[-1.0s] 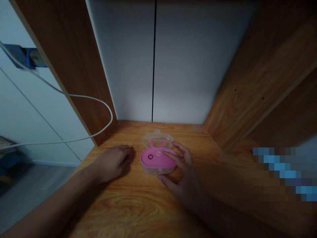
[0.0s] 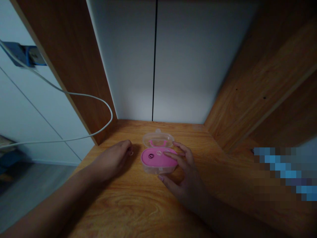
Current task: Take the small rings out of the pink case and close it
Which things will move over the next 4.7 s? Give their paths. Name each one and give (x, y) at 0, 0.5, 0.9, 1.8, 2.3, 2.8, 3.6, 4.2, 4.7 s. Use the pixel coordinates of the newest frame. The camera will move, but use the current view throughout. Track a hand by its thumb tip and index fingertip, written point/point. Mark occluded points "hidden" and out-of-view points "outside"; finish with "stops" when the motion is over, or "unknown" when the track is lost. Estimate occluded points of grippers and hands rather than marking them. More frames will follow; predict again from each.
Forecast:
small pale pink rings: (131, 153) (152, 172) (160, 187) (163, 182) (162, 182) (161, 185) (160, 175) stops
left hand: (130, 152)/(128, 156) (146, 173)/(147, 175) (154, 186)/(153, 188) (155, 186)/(164, 184) (156, 187)/(162, 188) (157, 187)/(159, 189) (154, 180)/(162, 175) (153, 178)/(158, 176) (154, 179)/(159, 173)
right hand: (162, 175)/(165, 155) (164, 178)/(163, 170) (164, 183)/(161, 185) (166, 180)/(162, 180) (165, 179)/(162, 180) (163, 181)/(160, 181) (166, 174)/(161, 172) (164, 178)/(161, 178) (165, 177)/(163, 177)

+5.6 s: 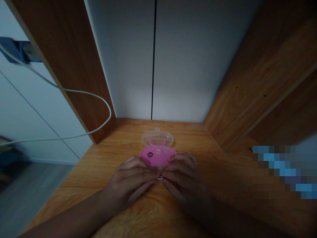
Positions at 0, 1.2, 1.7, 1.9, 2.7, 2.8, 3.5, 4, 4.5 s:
small pale pink rings: (160, 178) (159, 176) (157, 178) (158, 180) (157, 182) (156, 182) (159, 184) stops
left hand: (154, 180)/(163, 177) (152, 178)/(161, 171) (152, 178)/(160, 172) (152, 181)/(160, 179) (153, 182)/(158, 183) (153, 182)/(158, 183) (155, 185)/(162, 185) (153, 183)/(157, 185) (152, 185)/(158, 187)
right hand: (162, 175)/(161, 178) (165, 174)/(162, 174) (160, 178)/(159, 180) (158, 181)/(160, 182) (160, 181)/(159, 179) (161, 181)/(159, 181) (164, 180)/(161, 182) (162, 182)/(161, 183) (161, 183)/(160, 183)

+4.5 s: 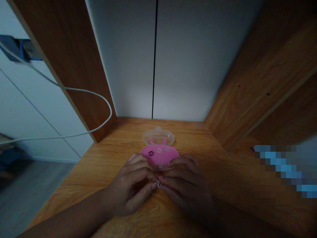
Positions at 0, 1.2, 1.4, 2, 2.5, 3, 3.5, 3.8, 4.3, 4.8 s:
pink case with clear lid: (160, 156) (160, 156) (160, 156) (159, 155) (158, 157) (157, 161) (157, 164) (157, 165) (158, 159) (159, 155)
small pale pink rings: (159, 184) (169, 156) (169, 156) (169, 156) hidden hidden hidden hidden hidden hidden
left hand: (153, 183)/(159, 186) (151, 168)/(145, 141) (151, 167)/(145, 141) (150, 167)/(139, 137) (155, 173)/(148, 141) (157, 175)/(153, 149) (159, 180)/(155, 150) (158, 180)/(154, 152) (158, 170)/(151, 142) (160, 165)/(144, 136)
right hand: (163, 182)/(161, 182) (177, 151)/(175, 147) (169, 157)/(179, 139) (164, 165)/(184, 133) (168, 167)/(164, 155) (164, 179)/(159, 152) (155, 184)/(156, 156) (156, 182)/(156, 157) (160, 172)/(162, 146) (166, 163)/(168, 142)

